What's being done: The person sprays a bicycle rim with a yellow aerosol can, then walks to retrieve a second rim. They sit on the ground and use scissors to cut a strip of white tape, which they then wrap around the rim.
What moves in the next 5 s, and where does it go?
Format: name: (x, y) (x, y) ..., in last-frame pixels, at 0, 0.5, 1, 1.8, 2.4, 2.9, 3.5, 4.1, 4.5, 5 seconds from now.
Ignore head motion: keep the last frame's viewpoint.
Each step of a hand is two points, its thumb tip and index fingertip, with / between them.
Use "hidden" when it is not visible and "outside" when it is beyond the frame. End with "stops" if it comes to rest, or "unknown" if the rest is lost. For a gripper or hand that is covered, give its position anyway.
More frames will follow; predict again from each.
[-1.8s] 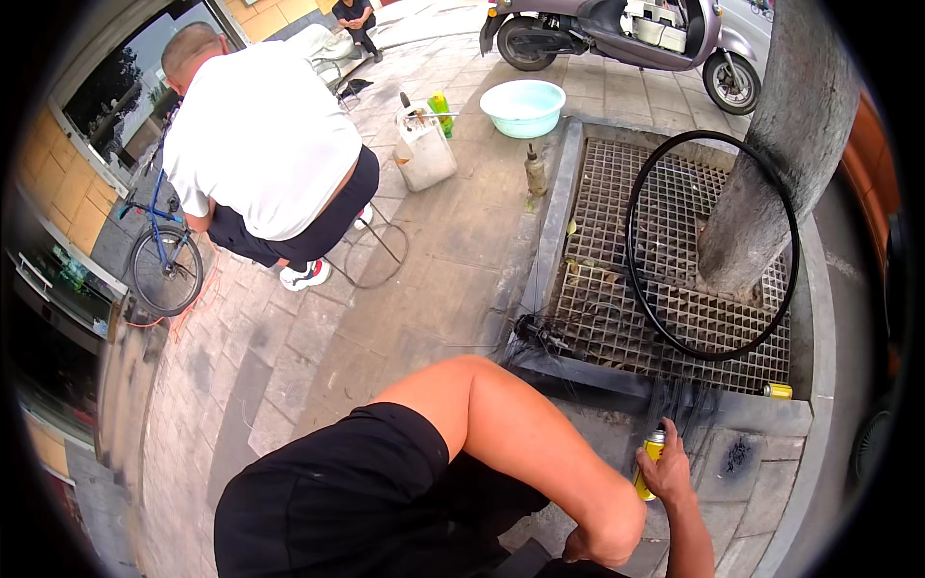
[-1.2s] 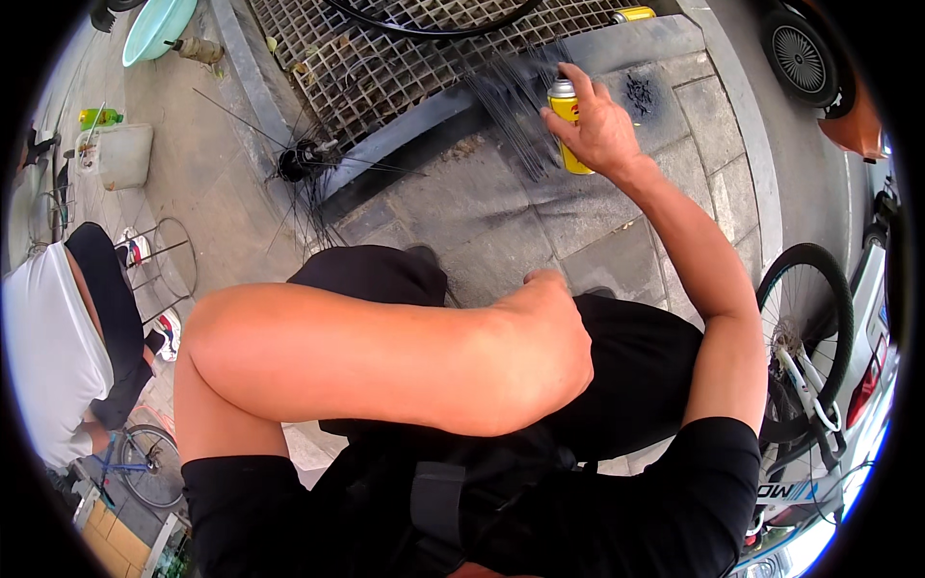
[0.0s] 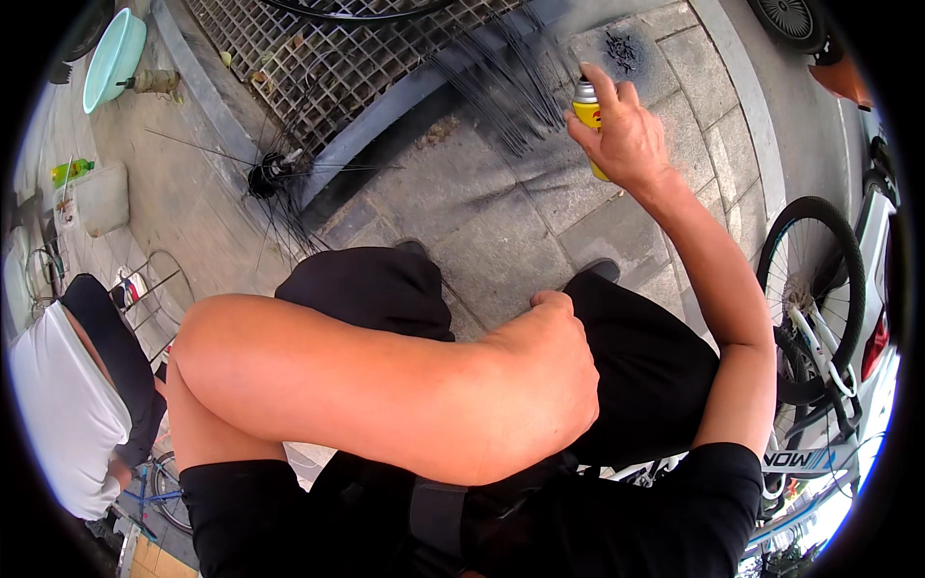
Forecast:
yellow aerosol spray can: (594, 130) (568, 146) (548, 191) (625, 191) (616, 132) (618, 128) (588, 133) (611, 152) (584, 179) (591, 183)
left hand: (498, 406)/(528, 379) (502, 393)/(531, 366) (509, 403)/(535, 379) (537, 383)/(557, 359) (549, 364)/(566, 340) (536, 372)/(559, 348) (524, 404)/(547, 383) (511, 407)/(538, 388) (538, 381)/(552, 364) (582, 329)/(587, 310)
right hand: (574, 115)/(582, 67) (552, 142)/(560, 90) (539, 210)/(531, 161) (600, 197)/(610, 154) (602, 117)/(618, 78) (600, 119)/(615, 76) (569, 123)/(583, 70) (598, 155)/(613, 102) (588, 210)/(587, 158) (629, 82)/(625, 47)

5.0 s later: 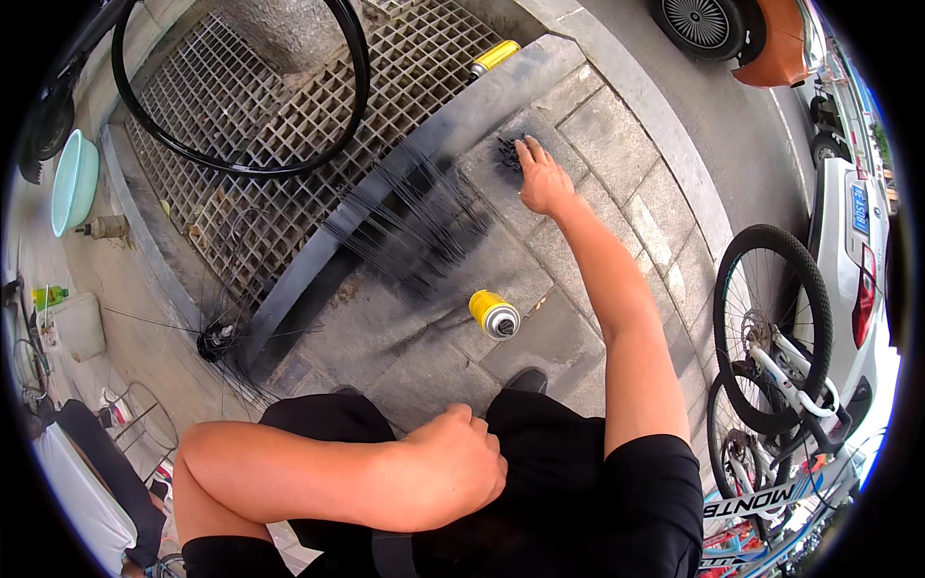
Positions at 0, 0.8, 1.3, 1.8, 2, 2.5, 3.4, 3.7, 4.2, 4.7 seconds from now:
left hand: (468, 482)/(476, 462) (468, 463)/(481, 444) (470, 463)/(481, 445) (465, 459)/(482, 439) (463, 465)/(482, 442) (465, 463)/(485, 438) stops
right hand: (532, 181)/(523, 142) (525, 187)/(508, 153) (522, 176)/(513, 142) (504, 177)/(493, 147) (524, 190)/(518, 154) (529, 185)/(531, 163) (530, 186)/(529, 157) (526, 192)/(520, 160) (525, 184)/(519, 155) (539, 170)/(535, 142)

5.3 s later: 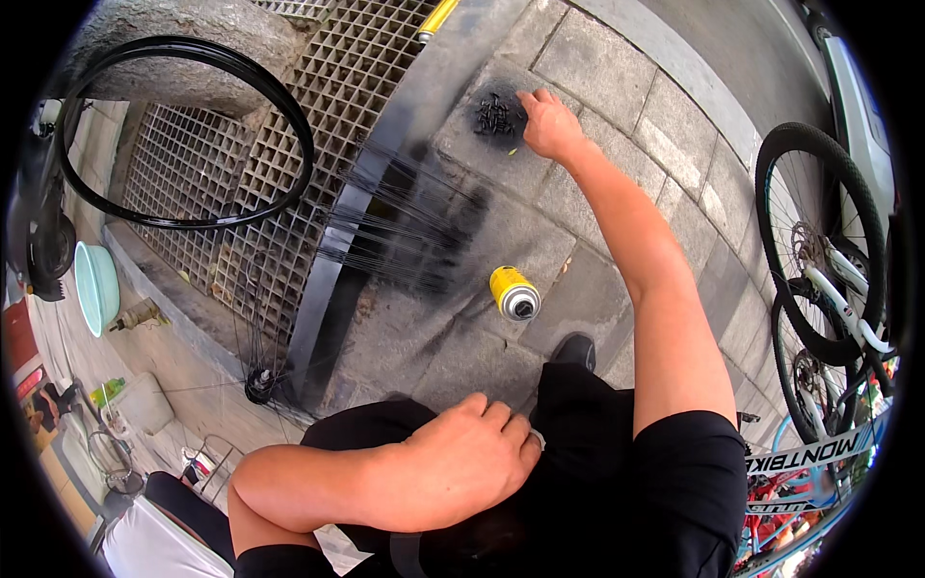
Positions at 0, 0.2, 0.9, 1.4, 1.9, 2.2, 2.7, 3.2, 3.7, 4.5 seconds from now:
yellow aerosol spray can: (515, 292) (515, 292) (515, 292) (515, 292) (515, 292) (515, 292) (515, 292) (514, 296) (549, 205) (562, 174)
left hand: (494, 470)/(514, 443) (497, 472)/(516, 443) (493, 475)/(515, 445) (497, 474)/(518, 445) (494, 481)/(512, 455) (488, 488)/(512, 460) (487, 482)/(510, 452) (488, 490)/(512, 459) (485, 497)/(506, 471) (479, 495)/(497, 472)
right hand: (534, 127)/(517, 99) (523, 134)/(500, 107) (531, 145)/(505, 126) (533, 142)/(516, 118) (562, 302)/(520, 261) (560, 239)/(534, 197) (528, 165)/(512, 127) (515, 330)/(508, 261) (529, 174)/(545, 135) (536, 162)/(540, 119)

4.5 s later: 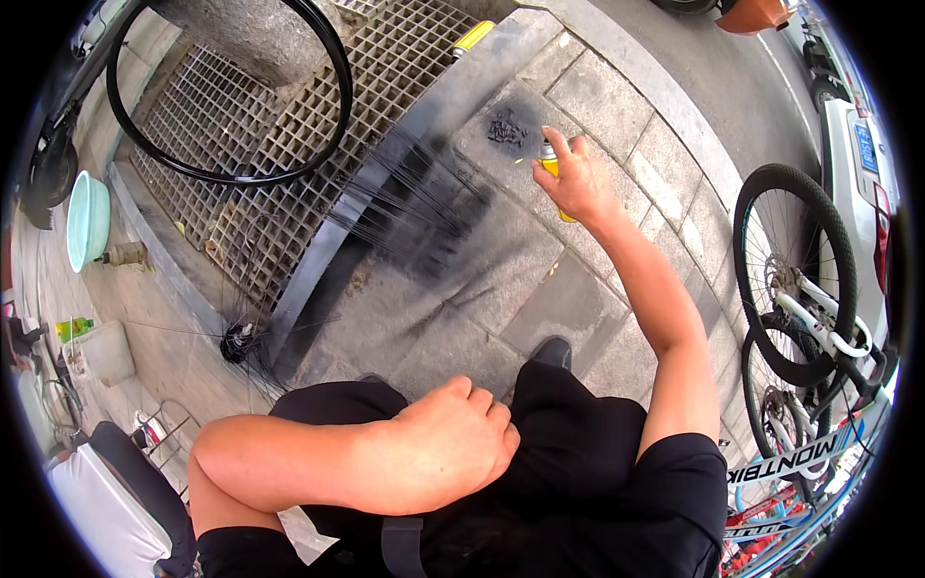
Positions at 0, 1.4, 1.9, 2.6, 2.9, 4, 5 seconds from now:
yellow aerosol spray can: (561, 179) (570, 207) (542, 262) (534, 251) stops
black bicycle rim: (228, 78) (228, 78) (228, 78) (228, 78) (228, 78) (226, 79) (202, 111)
left hand: (464, 455)/(484, 432) (474, 459)/(499, 431) (483, 465)/(491, 442) (499, 477)/(511, 461) (503, 474)/(510, 461) (147, 14)/outside (76, 77)/(92, 61)
right hand: (539, 166)/(548, 131) (550, 193)/(563, 156) (524, 246)/(527, 209) (536, 248)/(538, 204) (546, 255)/(552, 214) (562, 215)/(563, 209) (551, 212)/(551, 208)

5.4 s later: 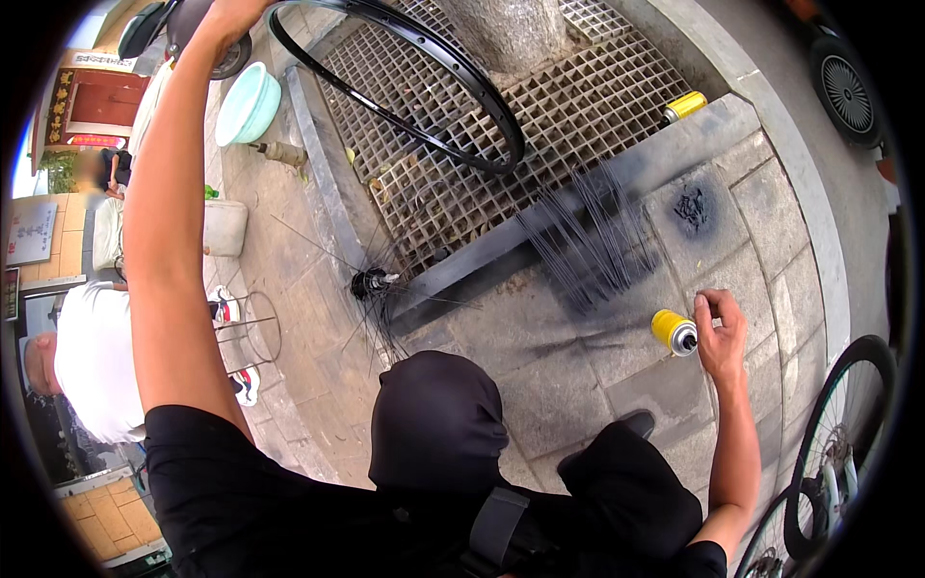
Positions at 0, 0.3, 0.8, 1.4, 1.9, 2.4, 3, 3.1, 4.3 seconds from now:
black bicycle rim: (396, 81) (378, 93) (348, 122) (327, 125) (315, 122) (313, 123) (323, 119) (325, 119) (432, 51)
left hand: outside (251, 25)/(243, 33) (231, 40)/(239, 33) (232, 40)/(243, 34) (230, 36)/(242, 27) (237, 23)/(242, 17) (248, 7)/(249, 4) (249, 6)/(249, 4) outside

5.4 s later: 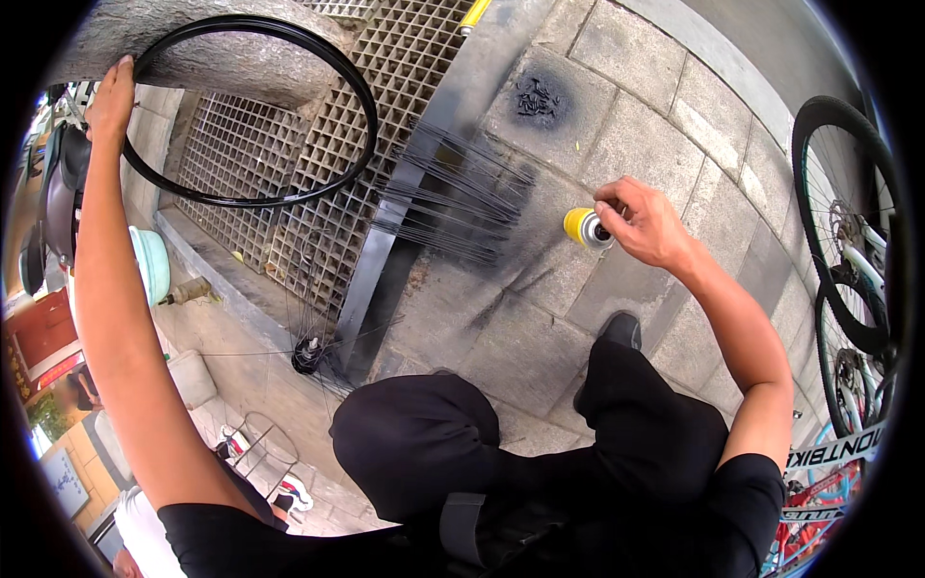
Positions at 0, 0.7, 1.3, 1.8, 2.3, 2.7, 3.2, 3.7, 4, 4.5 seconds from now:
yellow aerosol spray can: (588, 227) (588, 227) (588, 227) (588, 227) (584, 221) (549, 315) outside outside outside outside
black bicycle rim: (246, 111) (311, 97) stops
left hand: (133, 53)/(123, 57) (399, 345)/(406, 335) (454, 401)/(467, 400) (456, 404)/(467, 403) (425, 414)/(434, 412) (382, 512)/(364, 475) (354, 550)/(366, 531) outside outside outside
right hand: (605, 209)/(607, 203) (630, 241)/(629, 227) (637, 276)/(633, 252) (615, 245)/(616, 185) (594, 233)/(590, 186) (555, 313)/(543, 229) outside outside outside outside

